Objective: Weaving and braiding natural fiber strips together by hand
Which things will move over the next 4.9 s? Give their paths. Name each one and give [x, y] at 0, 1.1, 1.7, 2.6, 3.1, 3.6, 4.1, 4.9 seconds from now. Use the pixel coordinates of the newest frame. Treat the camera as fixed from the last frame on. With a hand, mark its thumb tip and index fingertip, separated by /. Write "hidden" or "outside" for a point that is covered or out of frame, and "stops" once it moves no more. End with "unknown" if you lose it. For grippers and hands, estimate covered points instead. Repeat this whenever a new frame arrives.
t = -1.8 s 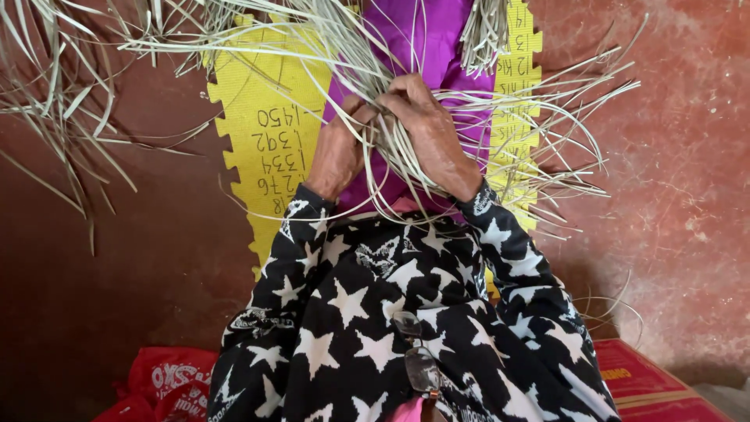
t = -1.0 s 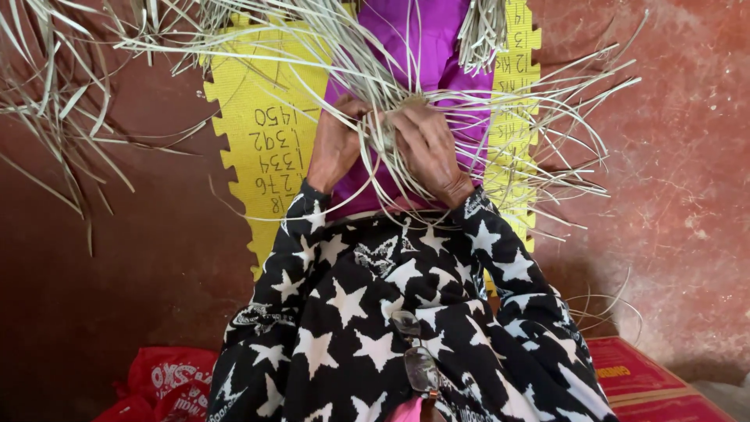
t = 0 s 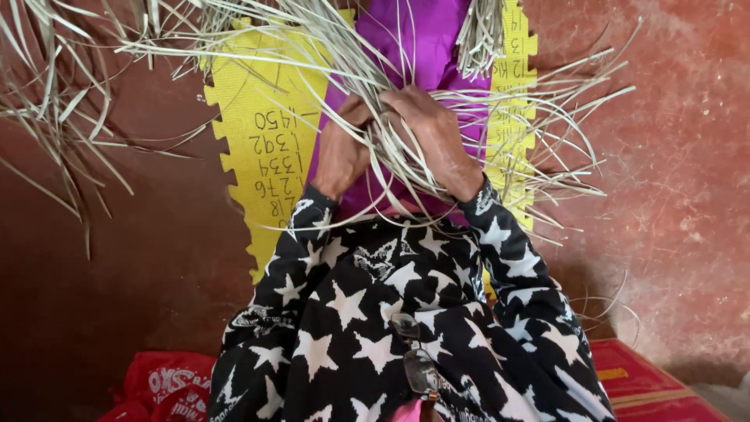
left hand: [392, 126]/[388, 114] [388, 127]/[387, 112] [379, 126]/[385, 110] [386, 122]/[382, 114] [392, 130]/[386, 115] [385, 123]/[383, 111] [380, 122]/[380, 113] [370, 111]/[382, 114]
right hand: [392, 110]/[385, 103] [390, 110]/[381, 104] [391, 110]/[383, 101] [393, 117]/[389, 105] [396, 117]/[383, 105] [395, 116]/[391, 112] [389, 131]/[385, 130] [401, 128]/[392, 122]

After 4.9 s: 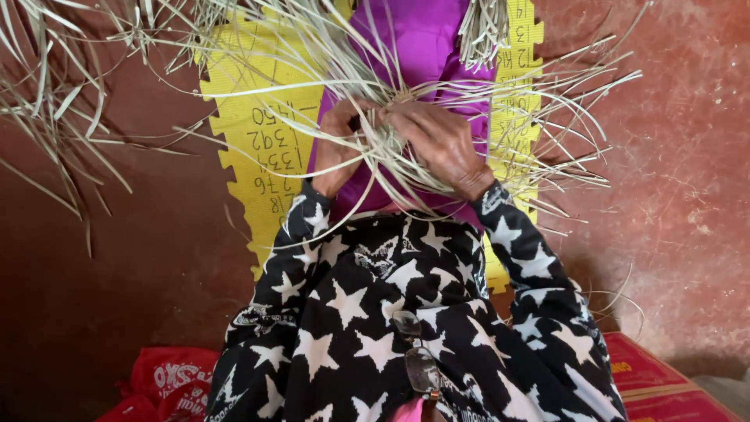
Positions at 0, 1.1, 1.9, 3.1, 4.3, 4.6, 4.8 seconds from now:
partly woven straw piece with long loose strands: [389, 129] [393, 133] [392, 133] [389, 118] [389, 115] [389, 115] [395, 109]
left hand: [366, 109]/[378, 112] [386, 128]/[383, 119] [380, 124]/[382, 120] [372, 120]/[369, 94] [377, 102]/[368, 95] [380, 99]/[375, 86] [385, 97]/[379, 94]
right hand: [398, 126]/[389, 119] [404, 101]/[398, 103] [400, 114]/[400, 113] [441, 172]/[389, 121] [452, 90]/[501, 42] [489, 116]/[538, 62] [451, 101]/[484, 62]

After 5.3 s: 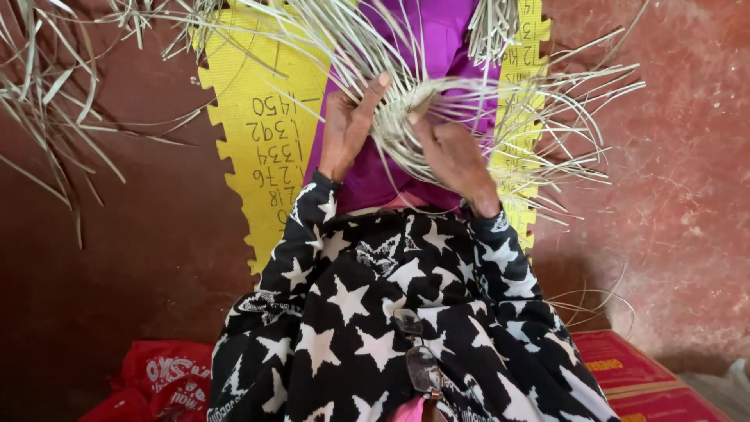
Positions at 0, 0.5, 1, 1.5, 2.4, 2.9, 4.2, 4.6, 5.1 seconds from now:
partly woven straw piece with long loose strands: [404, 108] [403, 111] [406, 112] [403, 112] [432, 108] [438, 112] [456, 117] stops
single pale fiber strip: hidden hidden hidden hidden hidden hidden [523, 27] [449, 128] [426, 111]
left hand: [389, 78]/[363, 113] [391, 86]/[370, 123] [399, 103]/[395, 113] [387, 103]/[380, 97] [418, 93]/[414, 86] [432, 104]/[418, 90] [437, 124]/[438, 127] [441, 113]/[465, 129] [426, 76]/[447, 79]
right hand: [413, 117]/[436, 157] [415, 111]/[402, 118] [400, 125]/[399, 133] [402, 121]/[398, 129] [413, 156]/[415, 158] [524, 65]/[523, 53] [522, 26]/[524, 24] [451, 154]/[452, 147] [441, 168]/[442, 160]

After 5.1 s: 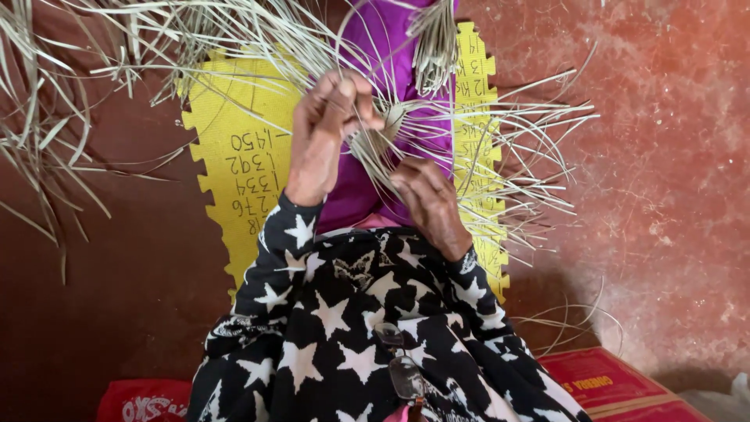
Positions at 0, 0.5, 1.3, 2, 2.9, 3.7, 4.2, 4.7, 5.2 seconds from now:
partly woven straw piece with long loose strands: [382, 124] [382, 124] [363, 134] [367, 131] [359, 131] stops
single pale fiber strip: [366, 124] [338, 92] [356, 125] [366, 122] hidden hidden hidden hidden hidden
left hand: [351, 90]/[370, 92] [232, 22]/[222, 16] [343, 132]/[344, 125] [349, 135]/[347, 137] [345, 131]/[345, 137] [342, 134]/[346, 134] [345, 138]/[354, 136] [349, 142]/[355, 140] [348, 135]/[353, 132]
right hand: [393, 178]/[391, 170] [423, 142]/[415, 141] [374, 123]/[369, 122] [393, 103]/[392, 112] [374, 144]/[371, 113] [359, 121]/[345, 117] [351, 136]/[349, 123] [358, 122]/[348, 119] [358, 143]/[355, 138]

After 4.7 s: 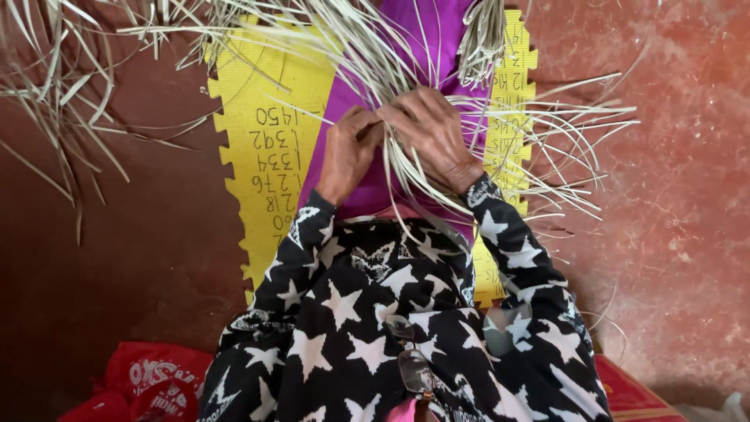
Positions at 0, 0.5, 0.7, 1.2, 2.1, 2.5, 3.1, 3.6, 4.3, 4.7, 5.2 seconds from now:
left hand: [382, 131]/[389, 130] [383, 124]/[388, 121] [385, 127]/[389, 127] [385, 127]/[389, 116] [390, 124]/[388, 119] [387, 121]/[387, 122] [383, 122]/[388, 121] [395, 121]/[392, 120] [386, 127]/[387, 120] [392, 120]/[390, 117] [398, 118]/[394, 127]
right hand: [394, 111]/[384, 107] [393, 133]/[390, 128] [390, 116]/[384, 110] [396, 139]/[391, 132] [419, 101]/[429, 108] [407, 128]/[393, 116] [401, 123]/[391, 119] [398, 119]/[395, 94] [396, 116]/[393, 109] [399, 144]/[398, 142] [402, 127]/[400, 121]

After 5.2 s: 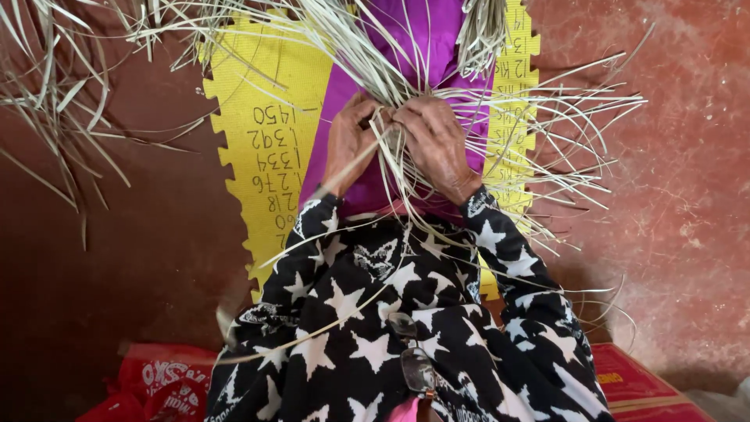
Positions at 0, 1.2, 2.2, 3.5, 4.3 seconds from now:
left hand: [395, 114]/[391, 124] [394, 124]/[396, 122] [393, 121]/[395, 104] [398, 111]/[391, 118] [341, 57]/[347, 75]
right hand: [399, 122]/[397, 116] [403, 109]/[398, 101] [425, 84]/[403, 94] [359, 191]/[387, 123] [392, 130]/[379, 125]

